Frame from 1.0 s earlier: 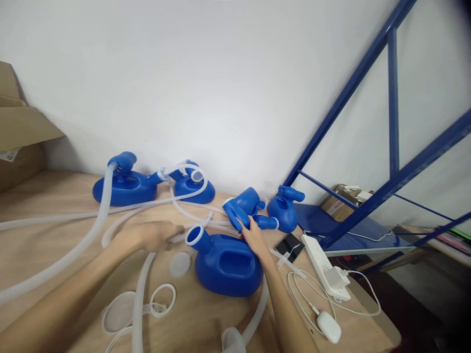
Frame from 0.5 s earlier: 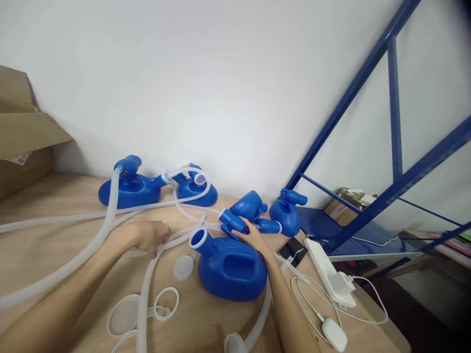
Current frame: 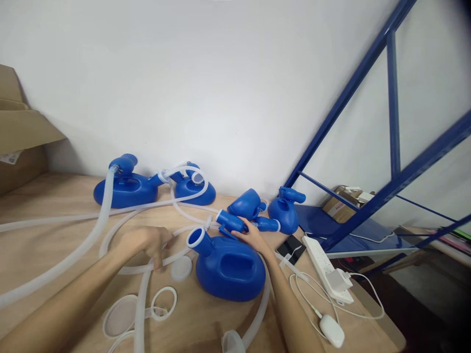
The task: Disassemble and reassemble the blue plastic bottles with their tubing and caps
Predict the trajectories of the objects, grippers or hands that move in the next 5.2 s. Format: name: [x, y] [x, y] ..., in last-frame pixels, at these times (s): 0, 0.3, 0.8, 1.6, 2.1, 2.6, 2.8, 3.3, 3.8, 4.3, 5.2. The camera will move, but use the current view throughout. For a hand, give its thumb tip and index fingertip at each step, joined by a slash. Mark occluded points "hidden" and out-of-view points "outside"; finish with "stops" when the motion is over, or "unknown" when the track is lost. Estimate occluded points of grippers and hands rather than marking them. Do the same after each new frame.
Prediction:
blue plastic bottle with handle: [230, 270] [230, 270] [230, 270] [230, 270] [230, 270] [231, 276] [228, 274] [229, 274] [229, 277] stops
translucent corrugated hose with bottle cap: [262, 308] [262, 306] [272, 278] [199, 239] [176, 220] [200, 200] [187, 198] [205, 203] [187, 210] [198, 208] [192, 207]
left hand: [159, 272]/[167, 250] [166, 264]/[186, 220] [200, 253]/[209, 235] [199, 258]/[215, 225] [183, 230]/[190, 194] [169, 226]/[196, 216] [183, 252]/[212, 228] [208, 257]/[218, 226] [210, 241]/[199, 239] [208, 251]/[208, 237] [206, 244]/[219, 235]
right hand: [231, 231]/[235, 216] [251, 233]/[253, 221] [269, 234]/[267, 225] [228, 189]/[222, 190] [203, 201]/[207, 194] [226, 277]/[221, 233] [226, 263]/[223, 239] [224, 266]/[219, 240] [225, 265]/[219, 239] [225, 265]/[221, 240] [225, 245]/[222, 235]

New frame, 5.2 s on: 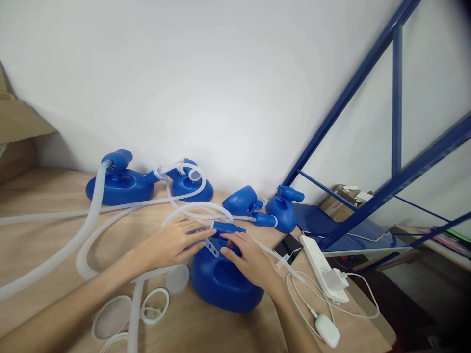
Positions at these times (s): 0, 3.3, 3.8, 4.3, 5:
blue receiver cup with white rim: [227, 228] [227, 228] [219, 230] [235, 211] [238, 187]
translucent corrugated hose with bottle cap: [188, 206] hidden [106, 228] [1, 249] [64, 239]
right hand: [221, 245]/[218, 234] [243, 241]/[238, 228] [221, 247]/[219, 222] [234, 221]/[237, 201] [243, 191]/[237, 173]

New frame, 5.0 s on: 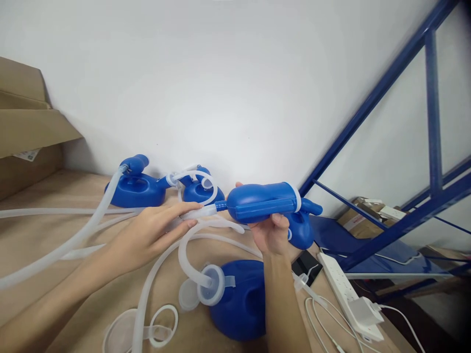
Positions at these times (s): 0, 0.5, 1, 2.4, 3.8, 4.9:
blue receiver cup with white rim: [261, 202] [257, 206] [255, 208] [249, 236] [267, 208] [236, 224]
translucent corrugated hose with bottle cap: [85, 252] [86, 252] [95, 250] [102, 253] [128, 205] [114, 231]
left hand: [192, 220]/[202, 205] [191, 222]/[203, 204] [194, 221]/[200, 212] [188, 235]/[185, 249] [191, 236]/[194, 227] [187, 217]/[178, 251]
right hand: [266, 207]/[257, 185] [262, 213]/[251, 190] [263, 214]/[246, 186] [276, 231]/[271, 223] [290, 204]/[283, 196] [261, 220]/[255, 210]

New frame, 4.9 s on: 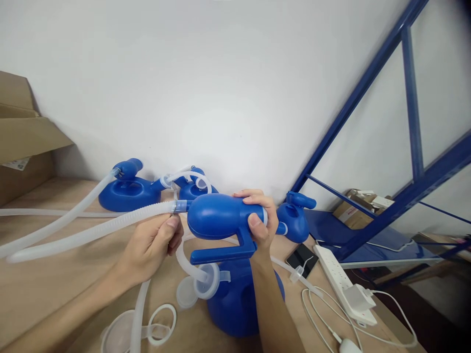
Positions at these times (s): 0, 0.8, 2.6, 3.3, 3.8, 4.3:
blue receiver cup with white rim: [222, 217] [224, 215] [228, 201] [184, 225] [197, 231] [195, 231]
translucent corrugated hose with bottle cap: [103, 228] [97, 226] [182, 194] [52, 267] [55, 281] [62, 281]
translucent cap with strap: [186, 293] [186, 293] [168, 241] [221, 216] [229, 222] [224, 224]
left hand: [177, 214]/[171, 248] [191, 211]/[188, 236] [168, 247]/[184, 209] [186, 250]/[193, 193] [192, 241]/[198, 205] [188, 246]/[200, 209]
right hand: [247, 212]/[242, 204] [250, 211]/[244, 204] [230, 216]/[265, 180] [187, 251]/[212, 185] [220, 225]/[215, 189] [183, 244]/[206, 194]

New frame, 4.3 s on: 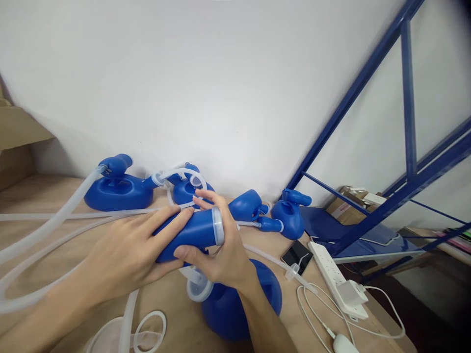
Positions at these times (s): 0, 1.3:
blue receiver cup with white rim: [188, 233] [170, 204]
translucent corrugated hose with bottle cap: [18, 303] outside
translucent cap with strap: [219, 226] [192, 185]
left hand: [180, 250]/[193, 209] [183, 215]/[171, 182]
right hand: [173, 250]/[199, 193] [206, 217]/[193, 214]

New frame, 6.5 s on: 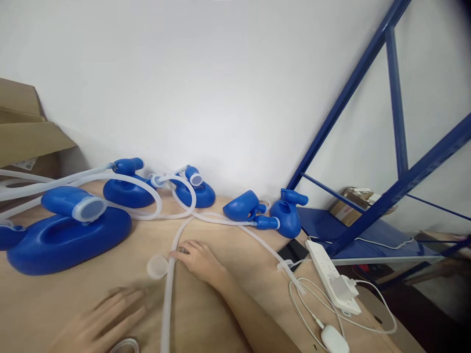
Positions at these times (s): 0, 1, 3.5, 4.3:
translucent cap with attached ring: [157, 267] [192, 244] hidden hidden
white plastic ring: [124, 347] hidden [164, 242] [178, 246]
blue receiver cup with spout: hidden hidden [224, 264] [216, 260]
left hand: [124, 352]/[145, 303] [188, 250]/[194, 233] [192, 217]/[189, 230] [195, 224]/[203, 228]
right hand: [181, 258]/[169, 255] [212, 227]/[205, 225] unknown

